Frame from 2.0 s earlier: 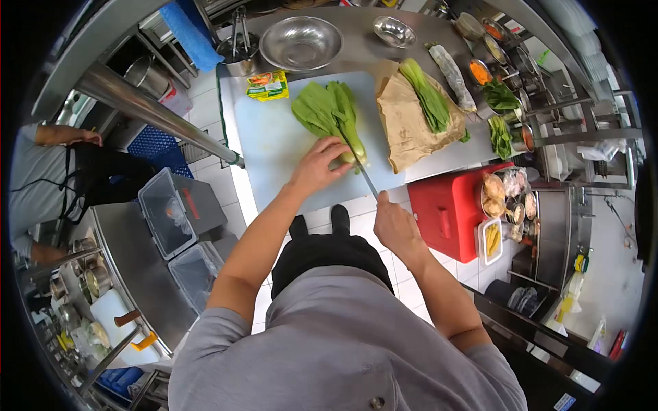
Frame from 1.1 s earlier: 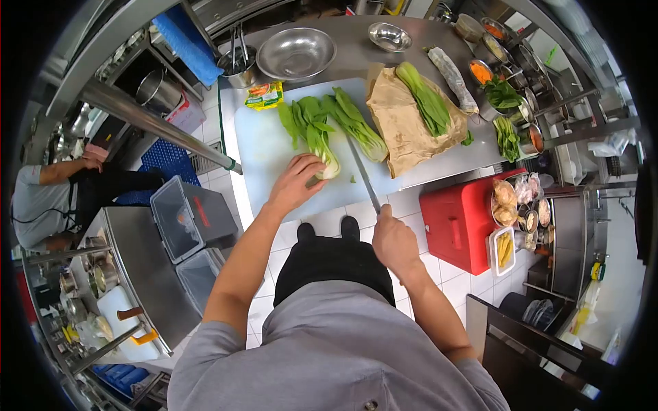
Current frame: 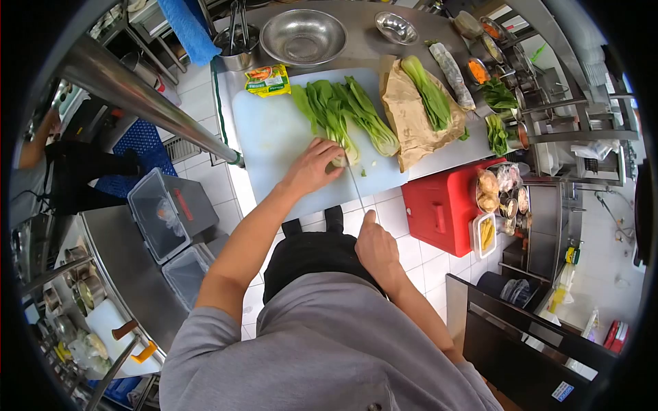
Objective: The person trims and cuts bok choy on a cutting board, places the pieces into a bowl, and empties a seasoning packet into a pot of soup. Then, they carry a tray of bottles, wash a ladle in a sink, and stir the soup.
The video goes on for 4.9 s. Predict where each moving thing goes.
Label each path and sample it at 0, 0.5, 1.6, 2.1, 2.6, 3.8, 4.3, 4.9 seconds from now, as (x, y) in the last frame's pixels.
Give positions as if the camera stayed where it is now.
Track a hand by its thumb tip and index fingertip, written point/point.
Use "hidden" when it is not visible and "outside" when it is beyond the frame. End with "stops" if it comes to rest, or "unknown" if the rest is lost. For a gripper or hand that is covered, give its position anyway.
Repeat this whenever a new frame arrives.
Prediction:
knife with orange handle: (359, 195) (395, 210) (421, 195) (418, 197) (419, 180) (405, 116) stops
broad-leafed bok choy: (339, 116) (347, 115) (354, 115) (355, 117) (355, 112) (510, 98) (514, 76) (496, 80)
left hand: (339, 167)/(341, 152) (351, 159)/(349, 146) (374, 158)/(377, 147) (369, 158)/(368, 149) (378, 127)/(329, 125) (523, 122)/(523, 109) (520, 92)/(514, 85) (503, 96)/(494, 86)
right hand: (368, 232)/(372, 226) (408, 241)/(414, 240) (424, 222)/(428, 221) (418, 210)/(418, 216) (426, 215)/(425, 206) (491, 139)/(496, 132) (486, 101)/(489, 93) (507, 115)/(512, 106)

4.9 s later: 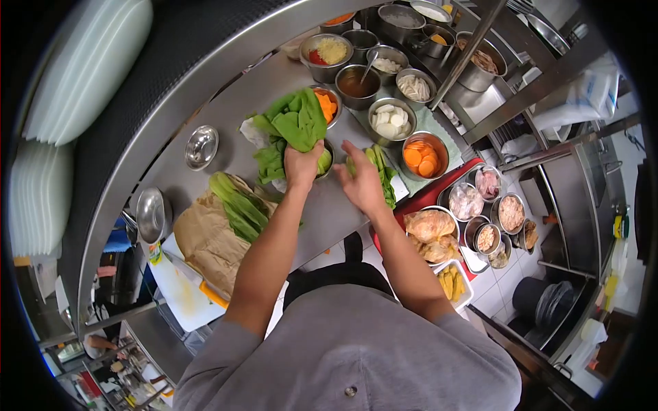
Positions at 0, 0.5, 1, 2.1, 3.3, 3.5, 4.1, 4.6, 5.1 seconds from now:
broad-leafed bok choy: (300, 123) (299, 135) (307, 141) (316, 133) (459, 109) stops
slender whole bok choy: (240, 207) (240, 207) (240, 207) (240, 207) (240, 207) (238, 207) (208, 207) hidden hidden
brown wrapping paper: (216, 238) (216, 238) (216, 238) (216, 238) (230, 240) (222, 241) (229, 245) (225, 259) (238, 252)
steel bowl of leafy greens: (315, 161) (312, 168) (315, 164) (329, 159) (456, 121) stops
left hand: (324, 138)/(311, 129) (298, 178)/(281, 149) (303, 162)/(295, 135) (314, 166)/(303, 154) (194, 237)/(166, 253) (189, 241)/(161, 256) (220, 208)/(228, 211) (244, 246)/(227, 242) (251, 254)/(242, 241)
right hand: (339, 165)/(347, 139) (300, 160)/(295, 132) (320, 172)/(321, 135) (335, 155)/(340, 154) (380, 164)/(377, 163) (235, 198)/(243, 179) (223, 235)/(215, 236) (250, 241)/(238, 238) (242, 242)/(237, 240)

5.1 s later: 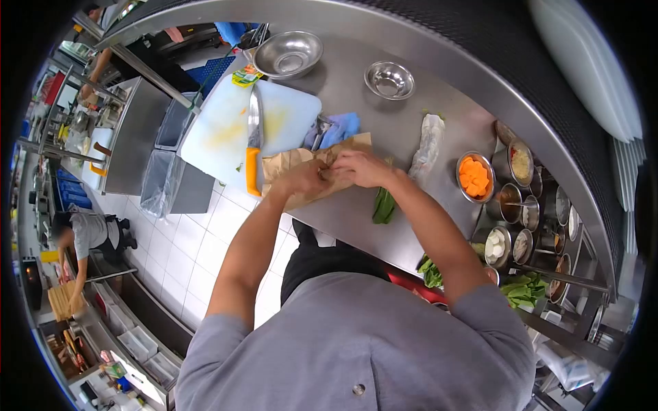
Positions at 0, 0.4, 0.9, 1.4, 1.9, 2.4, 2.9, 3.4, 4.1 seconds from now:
brown wrapping paper: (317, 172) (332, 176) (333, 167) (377, 146) (368, 163) stops
loose bok choy leaf: (385, 203) (385, 203) (385, 203) (370, 208) (370, 250) (203, 230) (148, 177) (126, 151) (126, 151)
left hand: (327, 189)/(328, 170) (321, 189)/(316, 167) (339, 187)/(331, 151) (380, 157)/(367, 131) (382, 207)/(382, 187) (164, 201)/(175, 200) (135, 196)/(143, 189) (119, 153)/(124, 156) (165, 80)/(166, 84)
right hand: (339, 177)/(335, 169) (339, 157)/(341, 149) (339, 155)/(338, 143) (374, 198)/(382, 190) (385, 224)/(383, 213) (212, 225)/(213, 231) (135, 187)/(142, 191) (158, 114)/(159, 121) (216, 87)/(215, 91)

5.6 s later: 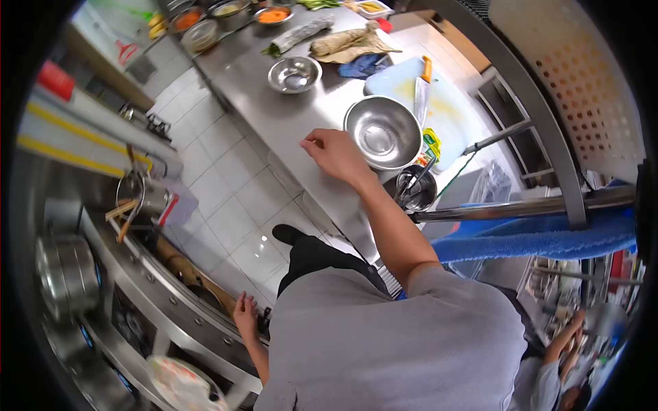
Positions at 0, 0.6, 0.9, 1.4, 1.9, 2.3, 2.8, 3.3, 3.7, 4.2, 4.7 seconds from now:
yellow-green seasoning packet: (430, 147) (436, 141) (374, 79) (150, 359) outside outside outside outside outside outside outside
left hand: (247, 296)/(244, 289) (214, 194)/(216, 188) (217, 186)/(218, 170) (159, 373)/(146, 373) outside outside outside outside outside outside outside
right hand: (307, 140)/(310, 141) (449, 129)/(446, 126) (393, 70)/(390, 67) (116, 373)/(114, 377) outside outside outside outside outside outside outside

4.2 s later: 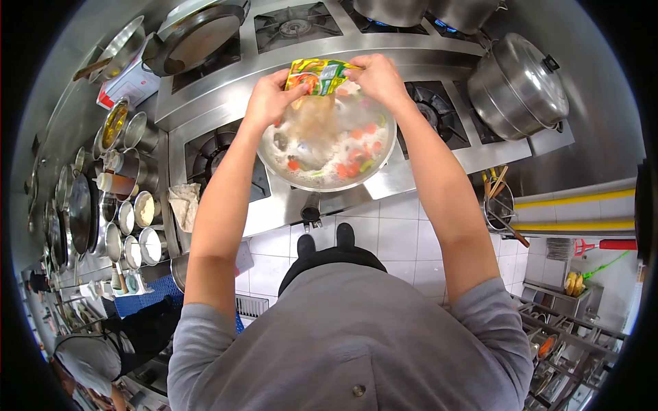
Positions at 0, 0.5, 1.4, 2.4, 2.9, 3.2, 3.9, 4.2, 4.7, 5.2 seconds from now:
yellow-green seasoning packet: (319, 77) (286, 83) (296, 80) (292, 84) (314, 72) (297, 84) (286, 67) (482, 196) outside outside
left hand: (306, 83)/(303, 79) (273, 89)/(270, 82) (283, 83)/(280, 77) (278, 91)/(277, 83) (297, 81)/(294, 74) (278, 94)/(280, 85) (282, 87)/(288, 79) (472, 214)/(481, 210) (451, 356)/(442, 358) (471, 358)/(464, 359)
right hand: (348, 70)/(348, 63) (313, 81)/(313, 74) (324, 76)/(326, 70) (321, 75)/(322, 67) (339, 68)/(343, 61) (320, 81)/(322, 71) (431, 181)/(427, 182) (484, 263)/(493, 256) outside outside

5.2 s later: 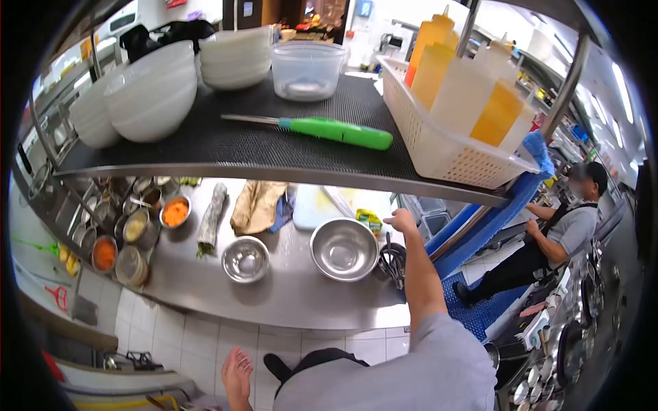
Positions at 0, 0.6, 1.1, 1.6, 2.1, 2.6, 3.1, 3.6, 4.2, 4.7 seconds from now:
white basket of squeeze bottles: (458, 128) (458, 128) (451, 137) (462, 130) (454, 122) (466, 121) (461, 121) (467, 81) (492, 144) (453, 145)
green utility lighter: (324, 129) (324, 129) (324, 129) (335, 132) (232, 122) stops
left hand: (230, 353)/(236, 346) (211, 201)/(222, 166) (370, 44)/(361, 52) (340, 137)/(349, 116) (269, 114)/(276, 83) (313, 52)/(290, 40) (395, 56)/(396, 63) outside (328, 47)/(337, 59) (332, 92)/(333, 96)
right hand: (383, 220)/(391, 214) (469, 267)/(469, 260) (465, 148)/(489, 143) (473, 143)/(490, 144) (483, 141)/(490, 145) (530, 168)/(540, 166) (491, 139)/(520, 148) (569, 117)/(555, 102) (551, 131)/(531, 109) (525, 135)/(502, 119)

